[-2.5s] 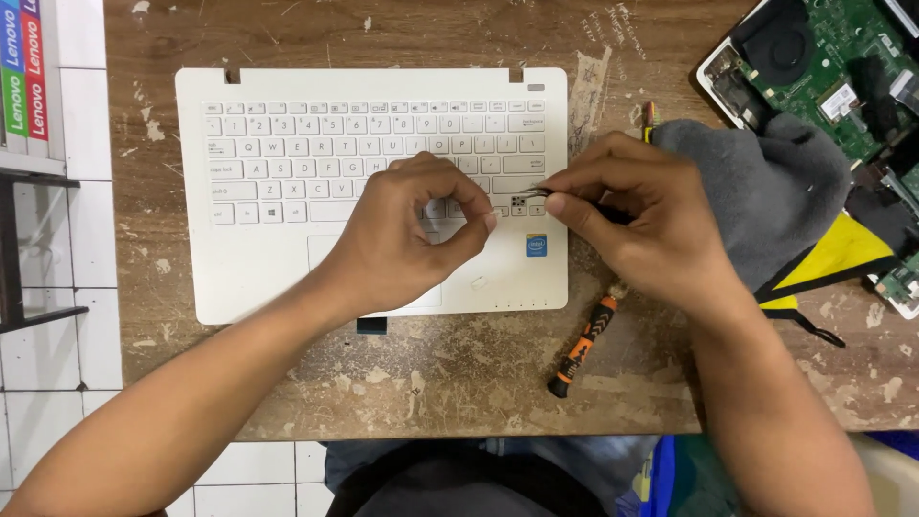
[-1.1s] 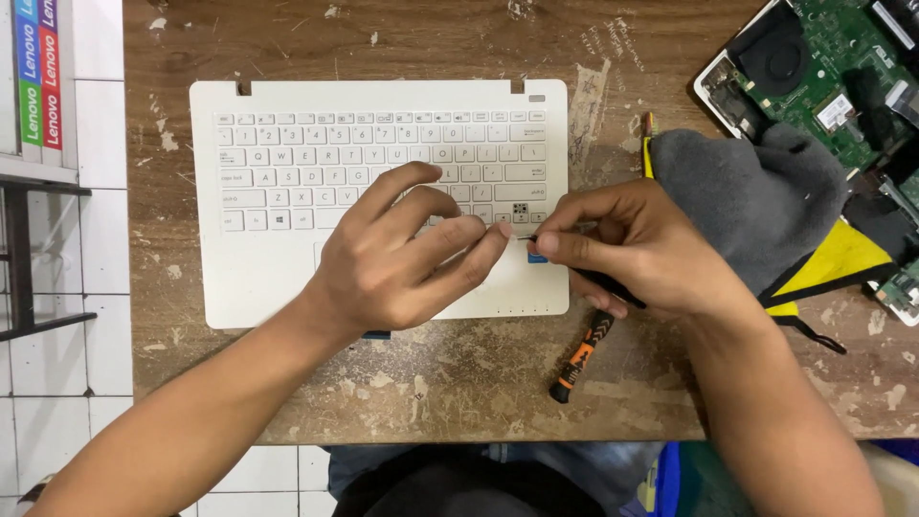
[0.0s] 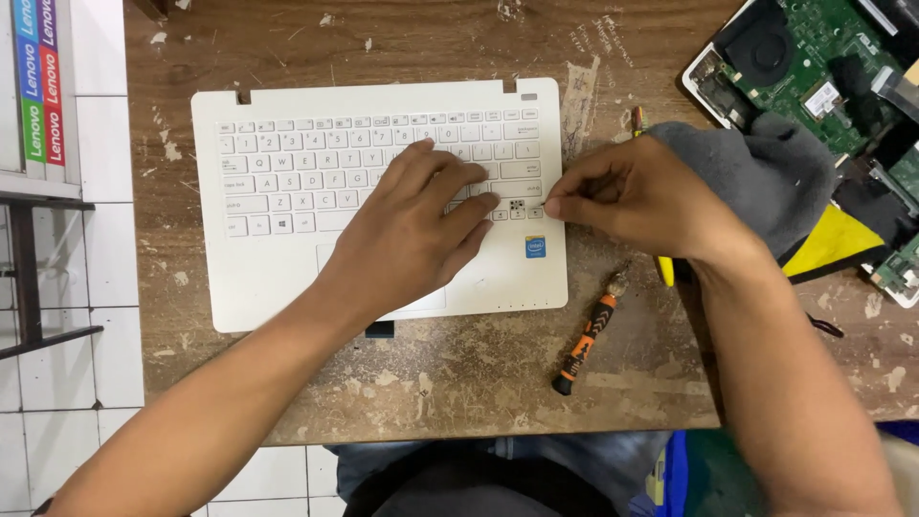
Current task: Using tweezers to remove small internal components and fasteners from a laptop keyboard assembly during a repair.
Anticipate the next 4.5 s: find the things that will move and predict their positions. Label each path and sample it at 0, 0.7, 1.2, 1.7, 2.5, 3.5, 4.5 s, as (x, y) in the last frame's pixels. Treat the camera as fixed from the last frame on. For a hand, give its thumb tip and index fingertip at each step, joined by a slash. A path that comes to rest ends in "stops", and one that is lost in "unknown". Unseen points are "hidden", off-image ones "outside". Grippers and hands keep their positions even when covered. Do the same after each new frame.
black curved-tip tweezers: (577, 210) (576, 188) (570, 192) (568, 196) (573, 198) stops
left hand: (491, 219)/(489, 199) (490, 222)/(497, 198) (491, 221)/(498, 202) (481, 224)/(506, 207) (483, 229)/(508, 202) (483, 229)/(498, 209) (481, 229)/(512, 205)
right hand: (546, 209)/(546, 209) (546, 200)/(563, 199) (538, 203)/(559, 206) stops

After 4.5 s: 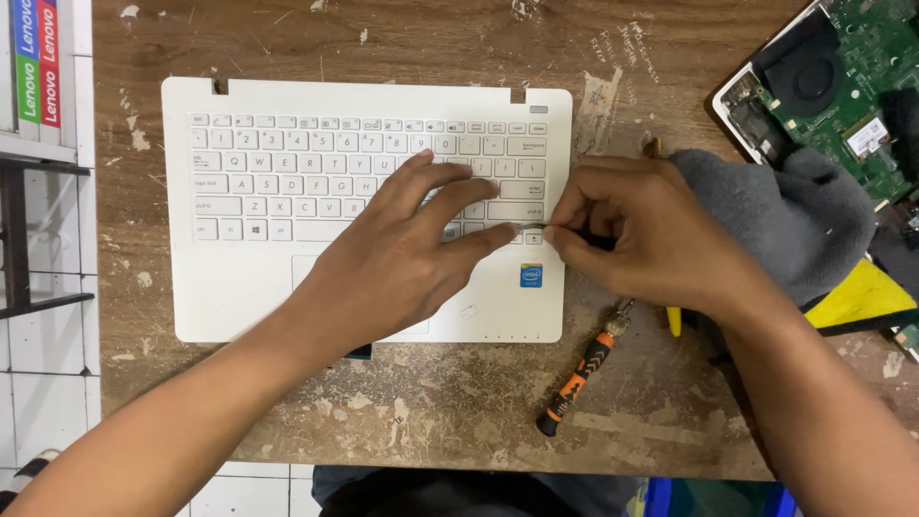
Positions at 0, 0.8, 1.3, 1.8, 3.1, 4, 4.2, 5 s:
left hand: (473, 253)/(509, 231) (476, 252)/(510, 227) (471, 249)/(493, 232) (468, 253)/(501, 228) (473, 260)/(494, 228) stops
right hand: (554, 233)/(562, 239) (551, 234)/(554, 236) (551, 233)/(554, 235) (551, 233)/(556, 236) (548, 234)/(554, 234) (547, 232)/(549, 236) (545, 230)/(546, 232) (538, 233)/(542, 235)

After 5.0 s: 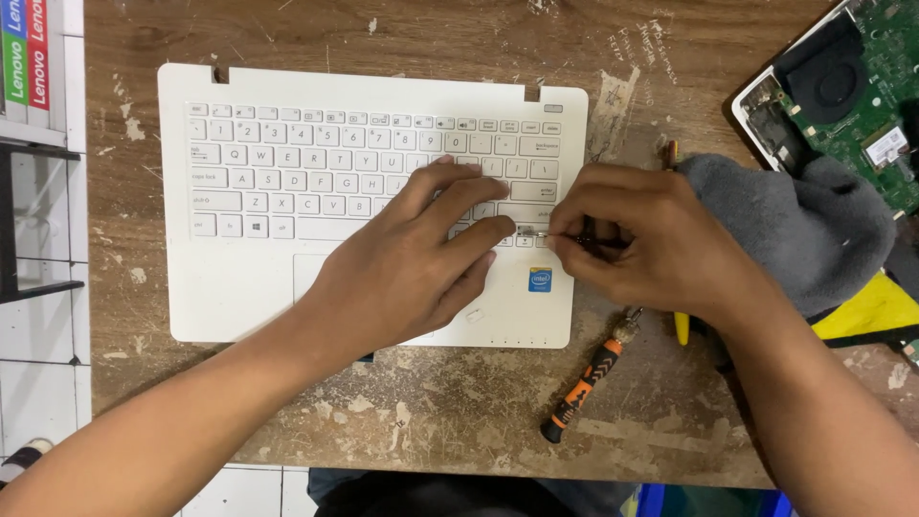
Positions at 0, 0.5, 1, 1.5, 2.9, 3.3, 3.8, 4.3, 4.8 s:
left hand: (490, 249)/(503, 229) (489, 249)/(508, 225) (485, 264)/(511, 234) (480, 261)/(515, 237) (480, 268)/(519, 234) stops

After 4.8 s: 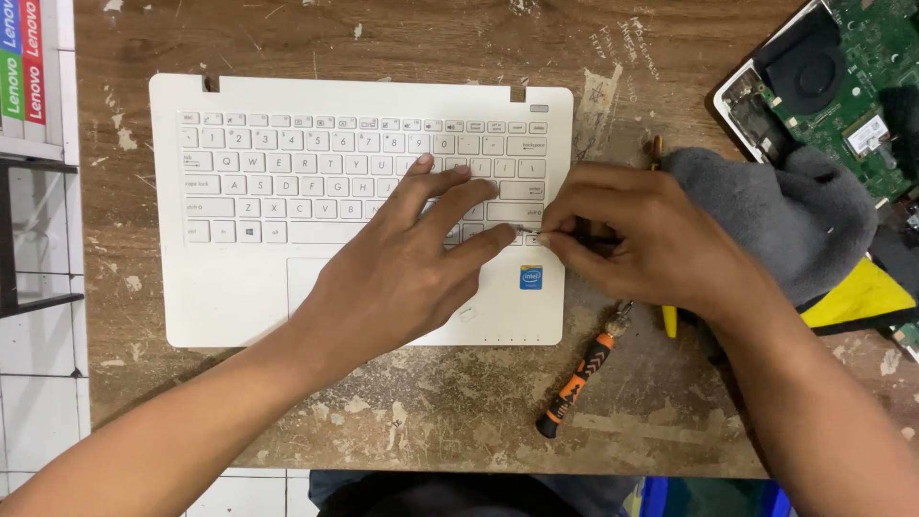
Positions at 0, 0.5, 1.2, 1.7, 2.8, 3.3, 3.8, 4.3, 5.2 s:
left hand: (474, 272)/(509, 233) (477, 262)/(503, 225) (471, 270)/(509, 232) (446, 256)/(510, 234) (464, 271)/(510, 233) (481, 251)/(512, 228) (473, 261)/(514, 230) (471, 264)/(512, 230) (514, 306)/(516, 232)
right hand: (544, 240)/(551, 238) (544, 238)/(551, 241) (545, 240)/(550, 240) (544, 244)/(546, 242) (548, 237)/(553, 245) (546, 242)/(552, 250) (550, 240)/(556, 248) (560, 246)/(571, 254) (546, 223)/(563, 223)

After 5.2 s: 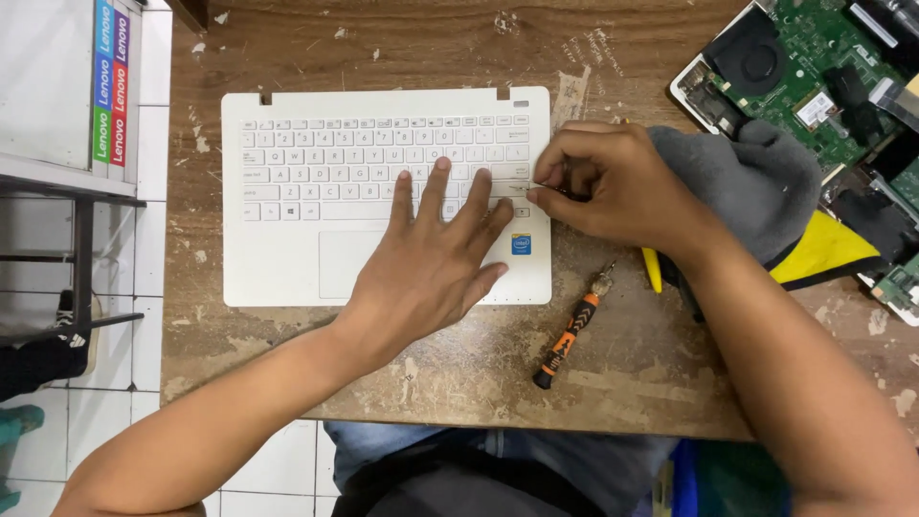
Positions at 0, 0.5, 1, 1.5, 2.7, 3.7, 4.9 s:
left hand: (508, 269)/(506, 204) (481, 235)/(500, 204) (480, 240)/(490, 204) (481, 241)/(493, 204) (480, 224)/(490, 194) (473, 210)/(487, 175) (472, 241)/(494, 202)
right hand: (530, 193)/(543, 190) (529, 198)/(539, 193) (536, 205)/(537, 205) stops

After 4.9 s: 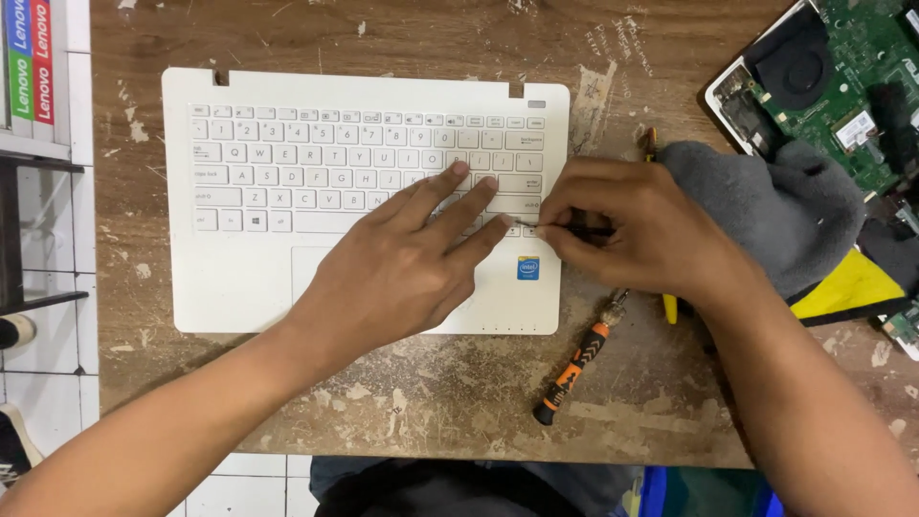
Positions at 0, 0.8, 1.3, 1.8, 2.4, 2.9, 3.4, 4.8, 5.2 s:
left hand: (472, 262)/(500, 220) (472, 251)/(497, 216) (473, 249)/(498, 221) (465, 252)/(499, 221) (474, 240)/(502, 221) (483, 245)/(503, 221) stops

